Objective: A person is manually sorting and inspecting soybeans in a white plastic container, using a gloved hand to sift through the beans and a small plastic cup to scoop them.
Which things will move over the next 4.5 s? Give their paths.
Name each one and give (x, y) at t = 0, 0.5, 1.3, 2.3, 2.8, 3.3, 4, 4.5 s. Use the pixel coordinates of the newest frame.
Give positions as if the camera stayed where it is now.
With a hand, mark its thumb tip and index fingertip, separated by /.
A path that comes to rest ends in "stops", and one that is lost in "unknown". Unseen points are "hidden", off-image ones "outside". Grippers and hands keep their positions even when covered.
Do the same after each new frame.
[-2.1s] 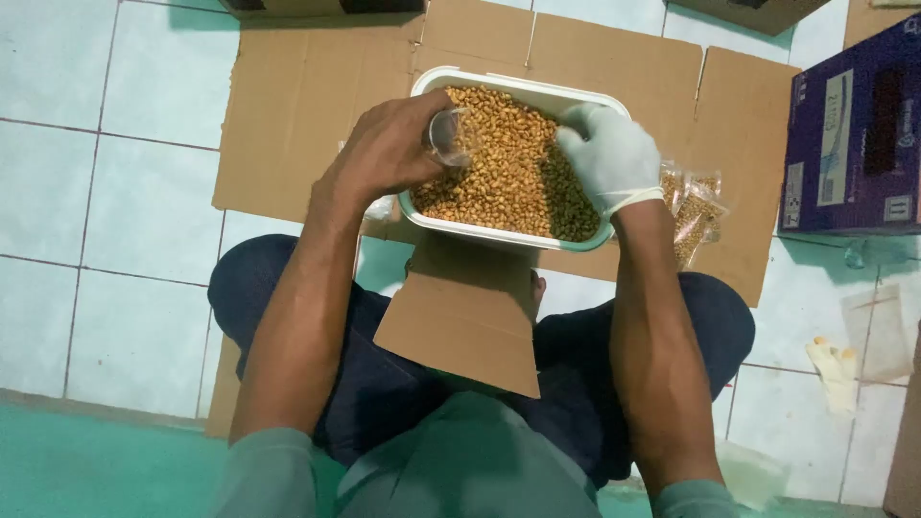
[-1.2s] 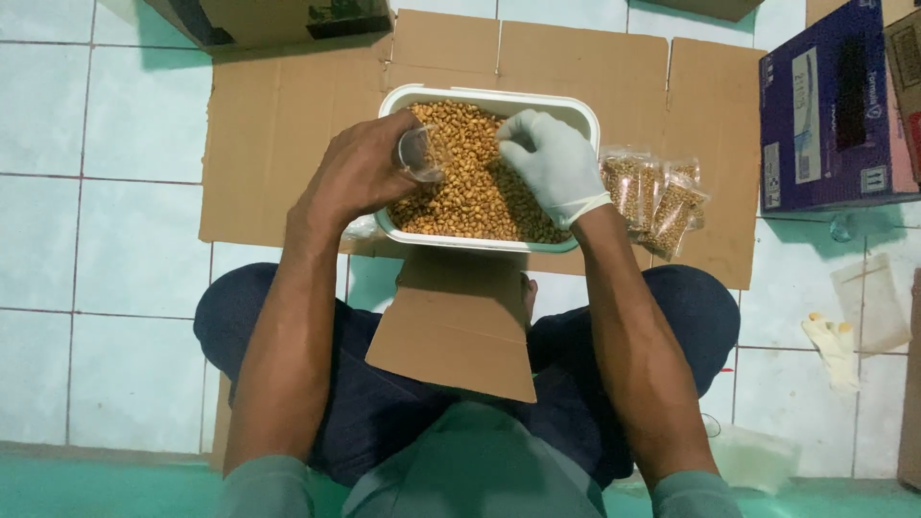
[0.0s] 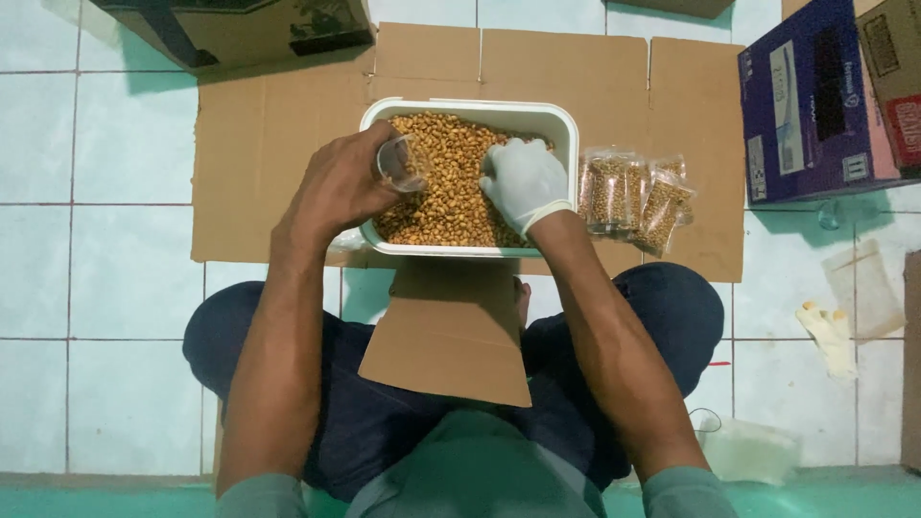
right hand: (486, 182)/(492, 175) (468, 154)/(470, 145) (428, 151)/(425, 137) (484, 168)/(491, 172) (437, 167)/(433, 145) (475, 156)/(475, 150) (474, 179)/(480, 171) (439, 169)/(439, 149)

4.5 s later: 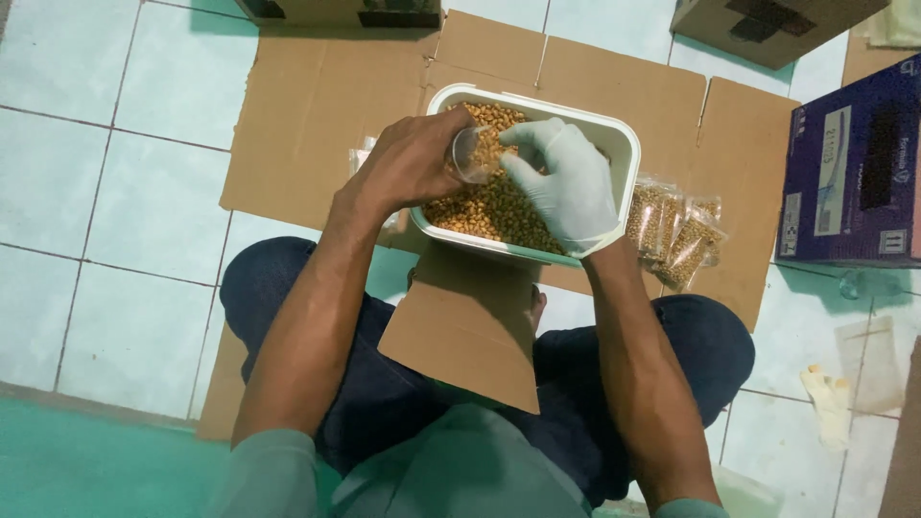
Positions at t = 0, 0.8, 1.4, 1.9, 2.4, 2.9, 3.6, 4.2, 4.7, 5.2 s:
right hand: (503, 164)/(508, 144) (517, 179)/(518, 164) (521, 173)/(525, 167) (488, 160)/(484, 139) (505, 182)/(512, 161) (517, 179)/(522, 168) (515, 152)/(512, 137) (513, 140)/(510, 129) (516, 184)/(518, 167) (531, 170)/(534, 164)

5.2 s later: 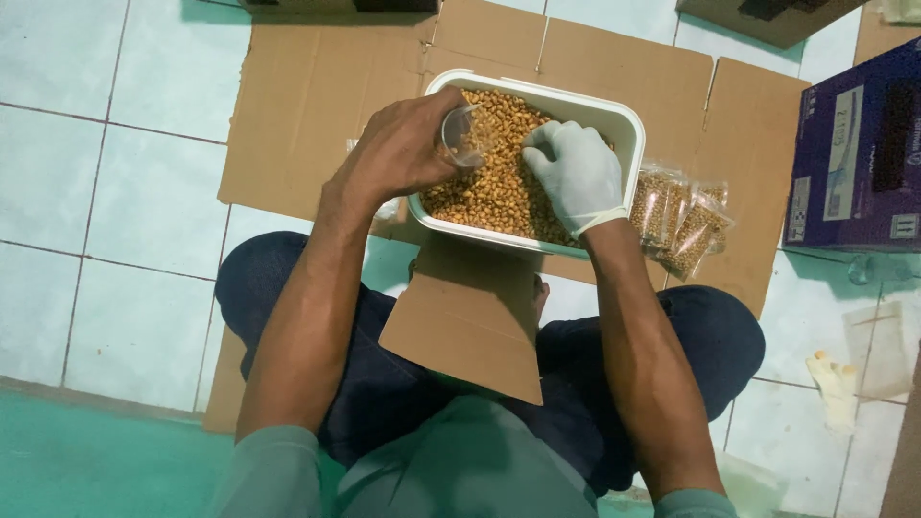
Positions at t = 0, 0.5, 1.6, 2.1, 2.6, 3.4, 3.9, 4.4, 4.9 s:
small clear plastic bag of soybeans: (466, 135) (471, 139) (454, 129) (457, 130) (466, 137) (435, 117) (362, 108) (374, 93) (440, 116)
left hand: (464, 165)/(454, 122) (469, 165)/(457, 124) (452, 163)/(452, 108) (461, 161)/(447, 118) (471, 162)/(454, 123) (458, 149)/(438, 104) (381, 96)/(382, 47) (424, 98)/(396, 50) (468, 141)/(447, 98)
right hand: (532, 158)/(535, 150) (514, 132)/(509, 110) (500, 166)/(501, 158) (522, 144)/(519, 130) (511, 128)/(504, 113) (511, 174)/(513, 151) (519, 165)/(524, 162) (527, 156)/(534, 156) (544, 142)/(550, 146)

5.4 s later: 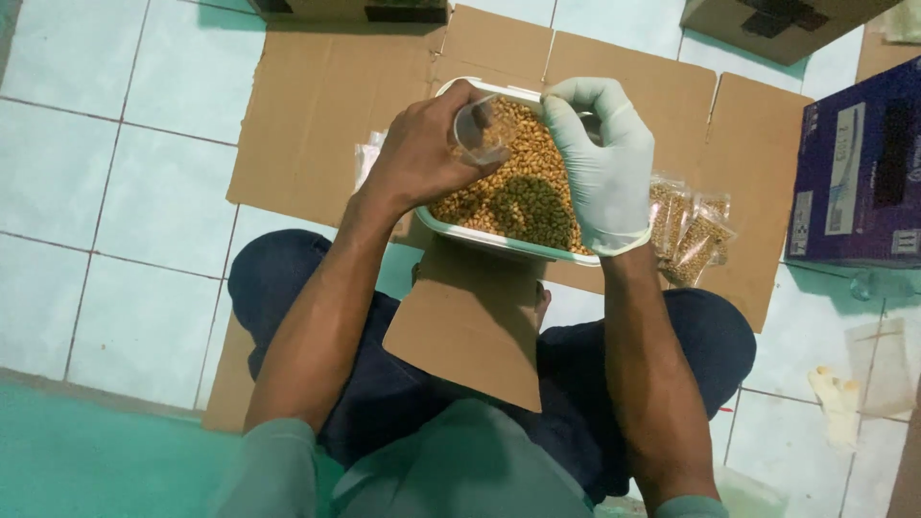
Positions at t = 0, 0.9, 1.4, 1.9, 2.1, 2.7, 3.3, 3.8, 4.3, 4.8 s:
small clear plastic bag of soybeans: (485, 131) (456, 114) (433, 110) (451, 134) (455, 140) (456, 149) (412, 113) (418, 121) (432, 121) (431, 108)
left hand: (500, 162)/(480, 124) (486, 144)/(462, 96) (464, 141)/(444, 87) (472, 161)/(456, 115) (474, 165)/(459, 124) (472, 174)/(465, 125) (437, 139)/(427, 88) (433, 149)/(429, 98) (443, 150)/(439, 101) (452, 140)/(450, 86)
right hand: (547, 111)/(551, 99) (547, 122)/(547, 111) (550, 171)/(547, 159) (545, 152)/(551, 141) (514, 129)/(525, 107) (470, 143)/(472, 123) (477, 166)/(475, 124) (500, 150)/(502, 148) (508, 143)/(513, 140) (514, 141)/(522, 140)

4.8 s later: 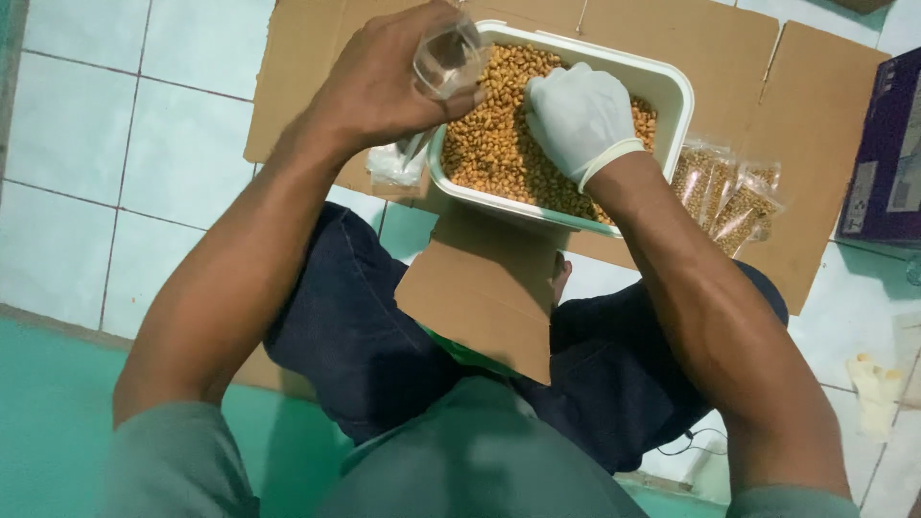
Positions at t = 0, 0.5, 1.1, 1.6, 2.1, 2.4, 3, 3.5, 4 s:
small clear plastic bag of soybeans: (448, 68) (443, 62) (438, 64) (459, 72) (463, 91) (470, 81) (468, 89) (467, 92) (474, 99)
left hand: (470, 103)/(469, 42) (466, 100)/(466, 39) (464, 101)/(460, 44) (470, 113)/(468, 61) (477, 126)/(491, 58) (478, 124)/(480, 65) (475, 130)/(483, 75) (474, 131)/(477, 74) (492, 133)/(495, 76)
right hand: (539, 108)/(548, 106) (540, 119)/(547, 110) (558, 106)/(538, 91) (545, 70)/(552, 39) (493, 75)/(480, 59) (512, 59)/(503, 24) (549, 136)/(555, 126) (563, 129)/(556, 120) (499, 95)/(501, 76)

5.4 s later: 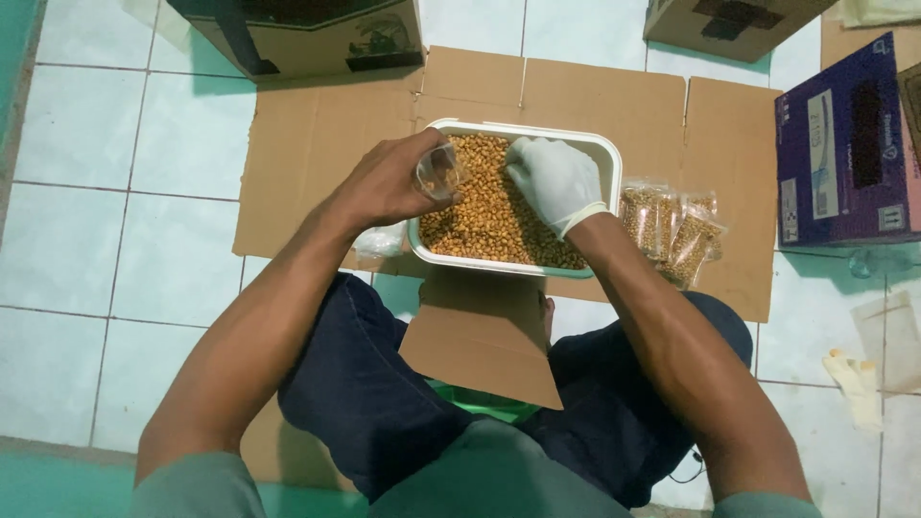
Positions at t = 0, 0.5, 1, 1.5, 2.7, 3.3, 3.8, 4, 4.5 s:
right hand: (513, 170)/(516, 166) (471, 173)/(469, 160) (490, 172)/(486, 147) (490, 183)/(496, 174) (461, 159)/(455, 143) (506, 187)/(509, 177) (496, 169)/(493, 155) (476, 173)/(473, 154) (494, 152)/(491, 146)

